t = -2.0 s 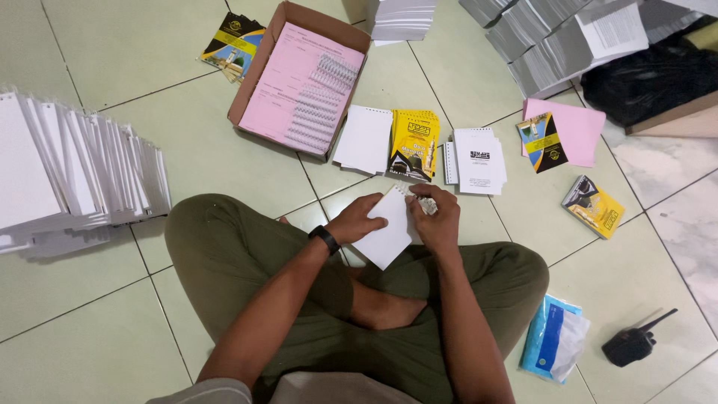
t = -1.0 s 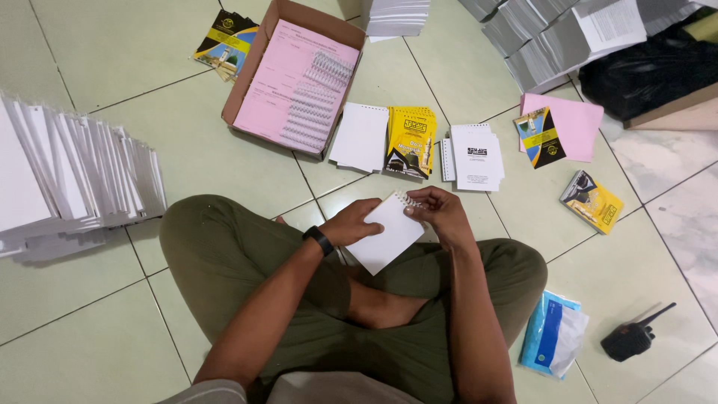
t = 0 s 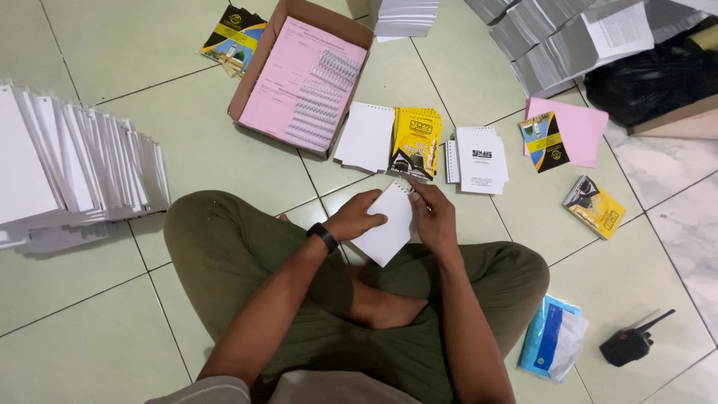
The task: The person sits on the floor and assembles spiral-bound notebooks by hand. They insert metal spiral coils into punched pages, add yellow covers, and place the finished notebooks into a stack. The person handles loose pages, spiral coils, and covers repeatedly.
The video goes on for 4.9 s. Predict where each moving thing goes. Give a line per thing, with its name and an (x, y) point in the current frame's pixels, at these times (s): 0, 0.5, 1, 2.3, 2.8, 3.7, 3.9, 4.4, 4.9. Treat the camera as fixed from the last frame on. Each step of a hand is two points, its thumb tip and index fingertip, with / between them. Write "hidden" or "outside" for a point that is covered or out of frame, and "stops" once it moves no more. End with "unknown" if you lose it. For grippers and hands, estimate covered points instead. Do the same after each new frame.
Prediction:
white punched notebook: (386, 223) (387, 227) (388, 232) (383, 241) (382, 243) (376, 234) (375, 232) stops
metal spiral coil: (412, 192) (416, 196) (418, 208) (415, 221) (414, 224) (408, 214) (407, 210) (403, 205) (404, 201)
left hand: (385, 216)/(389, 208) (390, 220)/(392, 201) (390, 227)/(399, 213) (383, 236)/(393, 214) (386, 237)/(392, 211) (378, 229)/(389, 210) (376, 228)/(388, 212) (375, 226)/(383, 208) (374, 222)/(380, 209)
right hand: (413, 191)/(410, 178) (410, 203)/(415, 190) (412, 211)/(415, 195) (400, 201)/(398, 203) (401, 206)/(399, 211) (402, 203)/(404, 212) (398, 202)/(405, 207) (400, 205)/(403, 211) (401, 201)/(407, 205)

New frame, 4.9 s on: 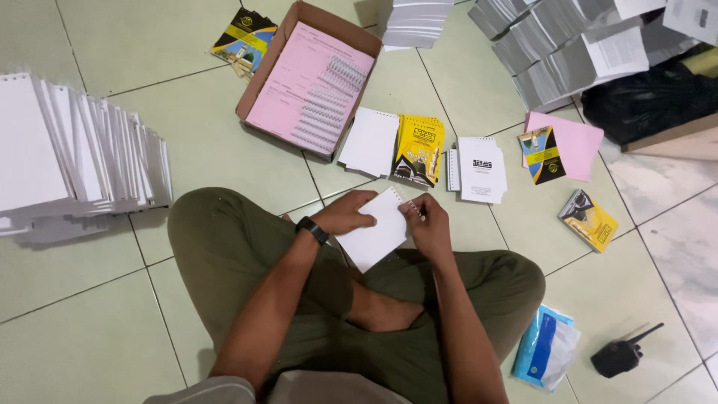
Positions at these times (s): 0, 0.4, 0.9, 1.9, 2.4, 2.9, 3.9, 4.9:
metal spiral coil: (406, 205) (404, 203) (403, 199) (401, 203) (403, 207) (406, 208) (408, 224) (402, 208)
right hand: (404, 205)/(409, 210) (403, 206)/(408, 211) (406, 206)/(412, 212) (408, 210)/(410, 214) (405, 211)/(408, 213) (398, 211)/(411, 197) (395, 217)/(401, 211) (396, 220)/(403, 218)

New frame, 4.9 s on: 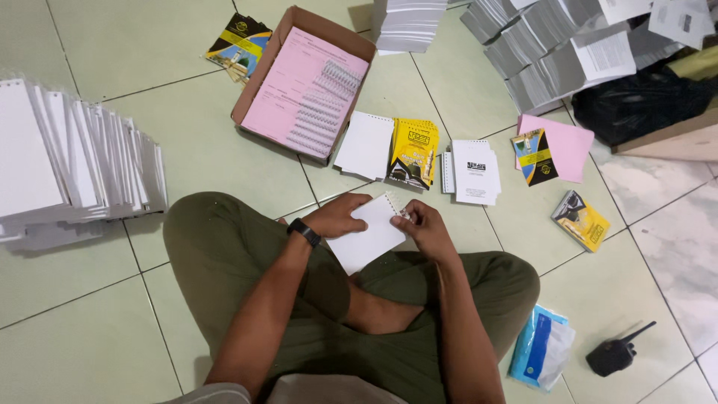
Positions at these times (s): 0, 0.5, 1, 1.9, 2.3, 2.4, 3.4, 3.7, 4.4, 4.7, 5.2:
white punched notebook: (367, 233) (368, 238) (370, 244) (382, 212) (260, 201) (150, 202) outside hidden hidden hidden hidden
metal spiral coil: (398, 210) (401, 214) (404, 225) (410, 186) (265, 151) (142, 136) hidden hidden hidden hidden hidden
block of punched pages with black logo: (476, 172) (476, 172) (476, 172) (476, 172) (476, 172) (476, 172) (476, 172) (476, 172) (466, 172) (467, 170) (405, 194)
left hand: (367, 229)/(380, 213) (370, 234)/(381, 217) (375, 240)/(383, 215) (368, 229)/(364, 198) (248, 229)/(226, 195) (137, 240)/(91, 203) outside unknown
right hand: (392, 222)/(399, 220) (395, 218)/(400, 215) (392, 209)/(393, 206) (415, 198)/(416, 200) (278, 194)/(304, 148) (180, 198)/(201, 130) (219, 187)/(227, 144) (458, 176)/(469, 167) (467, 180)/(492, 178) (467, 180)/(489, 175) (403, 205)/(422, 189)

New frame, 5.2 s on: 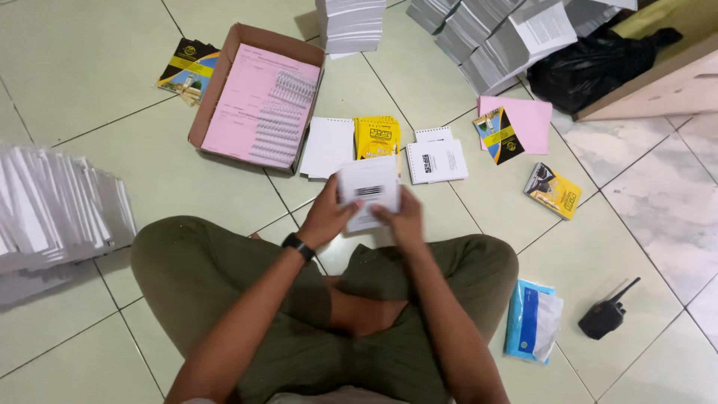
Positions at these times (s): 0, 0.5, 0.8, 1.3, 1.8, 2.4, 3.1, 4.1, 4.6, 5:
block of punched pages with black logo: (369, 193) (343, 194) (344, 196) (344, 196) (346, 197) (345, 199) (309, 166) (315, 179) (293, 175) (272, 164)
single yellow cover: (378, 140) (378, 140) (378, 140) (378, 140) (378, 140) (378, 140) (378, 140) (377, 156) (298, 172) (275, 159)
left hand: (359, 205)/(343, 170) (333, 201)/(329, 184) (333, 198)/(328, 189) (334, 202)/(327, 190) (336, 202)/(322, 188) (340, 207)/(328, 192) (306, 166)/(294, 149) (313, 176)/(309, 163) (289, 163)/(284, 153) (260, 154)/(251, 148)
right hand: (368, 204)/(386, 186) (354, 207)/(355, 194) (357, 209)/(358, 203) (353, 210)/(362, 192) (360, 207)/(369, 181) (351, 214)/(358, 200) (375, 183)/(379, 155) (397, 171)/(391, 164) (323, 194)/(312, 176) (328, 178)/(320, 164)

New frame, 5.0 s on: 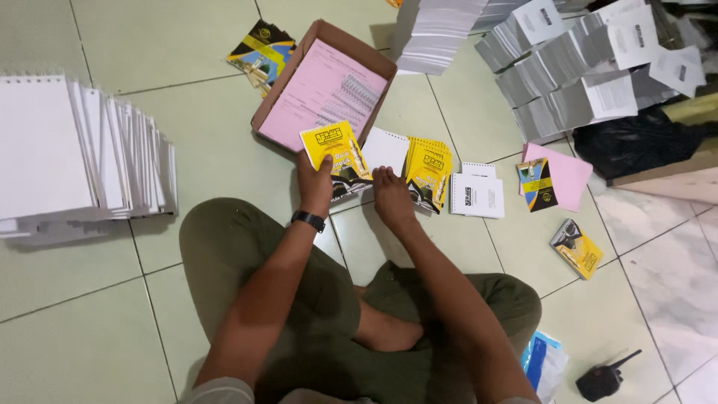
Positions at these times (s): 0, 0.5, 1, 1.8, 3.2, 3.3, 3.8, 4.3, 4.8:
block of punched pages with black logo: (335, 164) (328, 161) (380, 195) (396, 211) (387, 199) (385, 199) (383, 196) (369, 182) (357, 213)
single yellow cover: (337, 159) (330, 157) (381, 184) (396, 198) (427, 214) (429, 214) (439, 210) (435, 175) (435, 175)
single white punched cover: (385, 151) (383, 163) (376, 200) (387, 214) (401, 213) (401, 213) (385, 194) (386, 190) (399, 160)
left hand: (329, 153)/(320, 145) (325, 152)/(309, 140) (378, 185)/(372, 164) (390, 204)/(388, 196) (390, 192)/(385, 184) (392, 196)/(386, 185) (380, 188)/(374, 171) (378, 184)/(366, 168) (359, 201)/(352, 190)
right hand: (380, 189)/(376, 172) (401, 179)/(401, 175) (391, 215)/(416, 183) (389, 225)/(399, 208) (406, 218)/(418, 216) (403, 216)/(415, 215) (464, 198)/(451, 209) (400, 187)/(411, 189) (415, 154)/(429, 155)

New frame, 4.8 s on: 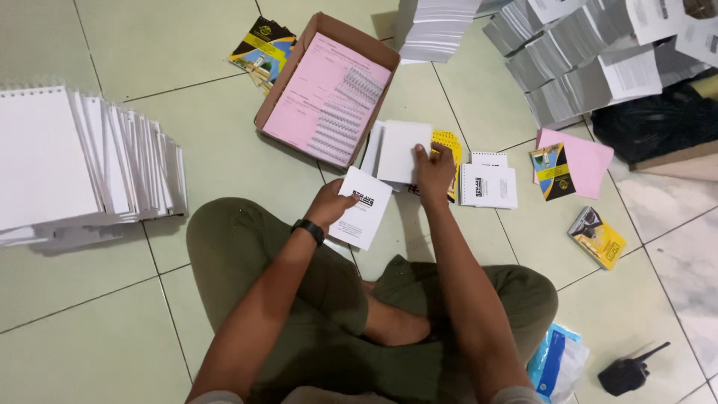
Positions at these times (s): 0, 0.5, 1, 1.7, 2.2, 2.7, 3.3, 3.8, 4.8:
block of punched pages with black logo: (359, 209) (384, 204) (368, 215) (362, 223) stops
stack of yellow covers: (445, 160) (445, 160) (445, 160) (439, 162) (435, 160) (435, 160) (436, 164) (447, 170) (470, 181)
left hand: (362, 197)/(356, 186) (372, 205)/(361, 181) (361, 214)/(353, 203) (438, 211)/(428, 210) (438, 191)/(427, 187) (434, 192)/(430, 188) (432, 195)/(430, 192) (428, 196)/(429, 191) (439, 193)/(450, 157)
right hand: (419, 146)/(434, 146) (393, 218)/(405, 196) (373, 226)/(382, 220) (444, 160)/(448, 124) (431, 155)/(430, 139) (432, 154)/(434, 139) (435, 162)/(434, 141) (452, 175)/(470, 139) (453, 200)/(492, 179)

